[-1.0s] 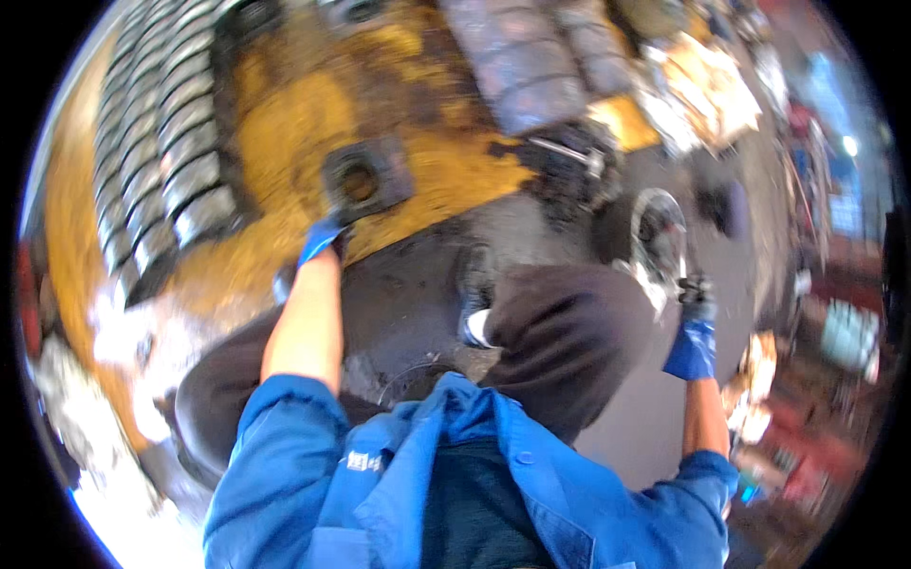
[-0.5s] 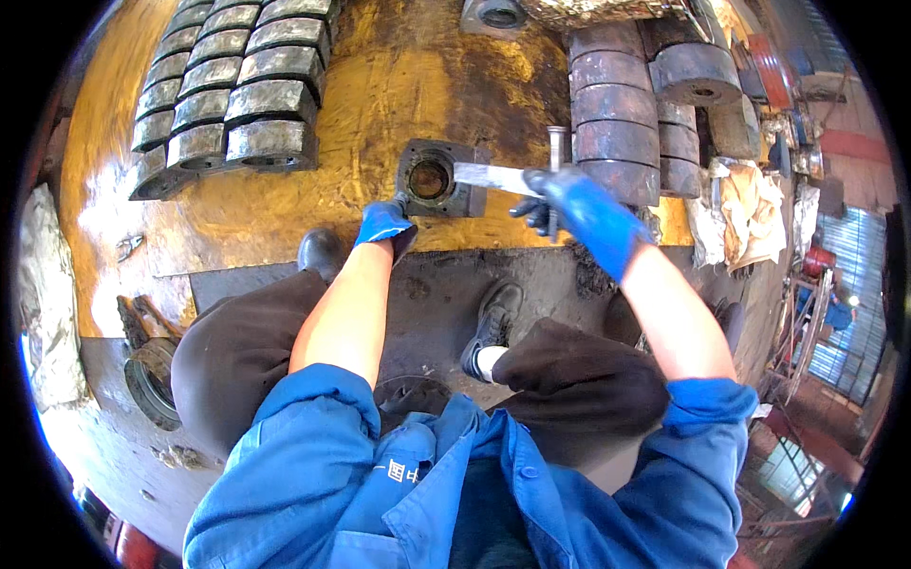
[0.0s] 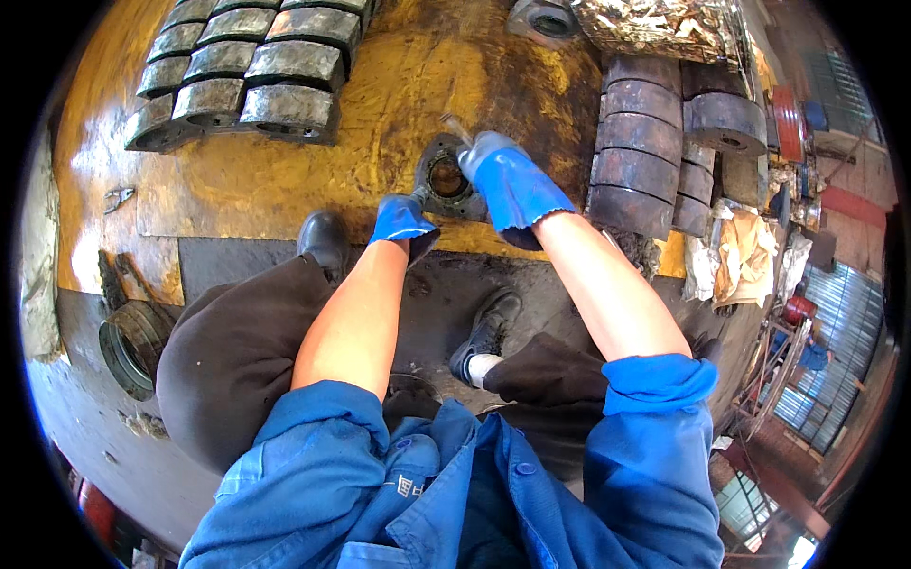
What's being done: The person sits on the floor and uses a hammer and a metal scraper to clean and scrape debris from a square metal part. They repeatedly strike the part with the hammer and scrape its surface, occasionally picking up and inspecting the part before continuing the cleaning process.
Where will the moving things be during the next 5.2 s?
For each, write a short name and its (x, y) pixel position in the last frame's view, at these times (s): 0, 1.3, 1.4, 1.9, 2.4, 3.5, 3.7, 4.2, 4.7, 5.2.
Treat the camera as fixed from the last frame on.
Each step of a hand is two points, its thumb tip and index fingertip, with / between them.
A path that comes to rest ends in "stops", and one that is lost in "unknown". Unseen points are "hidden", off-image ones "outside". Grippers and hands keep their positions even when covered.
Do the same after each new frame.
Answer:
flat metal scraper blade: hidden (469, 173) (465, 169) (471, 183) (476, 196) (477, 165) (480, 164) (488, 162) (495, 161) (691, 330)
long steel bolt: (460, 132) (490, 199) (489, 200) (485, 180) (517, 171) (508, 130) (472, 129) (438, 182) (534, 137) (732, 373)
left hand: (429, 221)/(415, 191) (426, 222)/(427, 195) (428, 222)/(427, 196) (439, 229)/(427, 194) (437, 231)/(426, 193) (432, 231)/(424, 194) (437, 230)/(427, 193) (434, 227)/(423, 196) (424, 225)/(422, 196) (403, 179)/(406, 193)
right hand: (468, 159)/(476, 162) (507, 177)/(482, 173) (500, 172)/(473, 170) (513, 182)/(511, 178) (489, 200)/(483, 213) (481, 165)/(480, 175) (466, 169)/(478, 175) (474, 193)/(467, 190) (538, 168)/(526, 159) (709, 366)/(701, 353)

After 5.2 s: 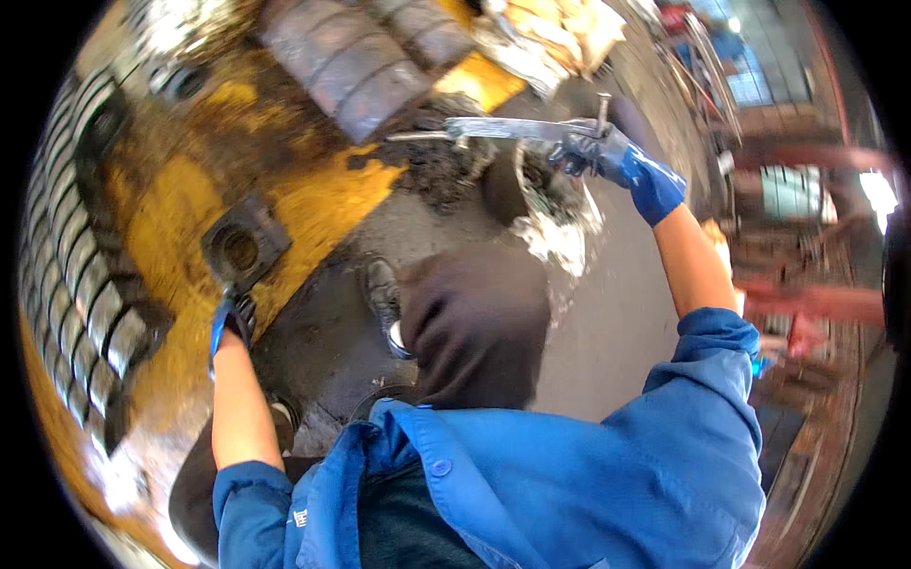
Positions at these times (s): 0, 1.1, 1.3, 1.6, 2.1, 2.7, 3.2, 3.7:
flat metal scraper blade: (512, 129) (601, 243) (569, 131) (288, 159) (215, 258) (232, 272) (217, 241) hidden
long steel bolt: (602, 117) hidden hidden hidden (224, 284) (268, 284) (250, 246) (247, 257)
left hand: (227, 287)/(240, 290) (227, 284)/(239, 291) (226, 293)/(233, 301) (237, 280)/(250, 292) (256, 288)/(260, 296) (238, 283)/(256, 294) (237, 279)/(255, 290) (230, 281)/(253, 291)
right hand: (566, 137)/(552, 134) (624, 269)/(622, 259) (606, 183)/(599, 166) (334, 156)/(325, 150) (234, 250)/(233, 244) (248, 250)/(242, 263) (241, 210)/(226, 236) (267, 244)/(269, 239)

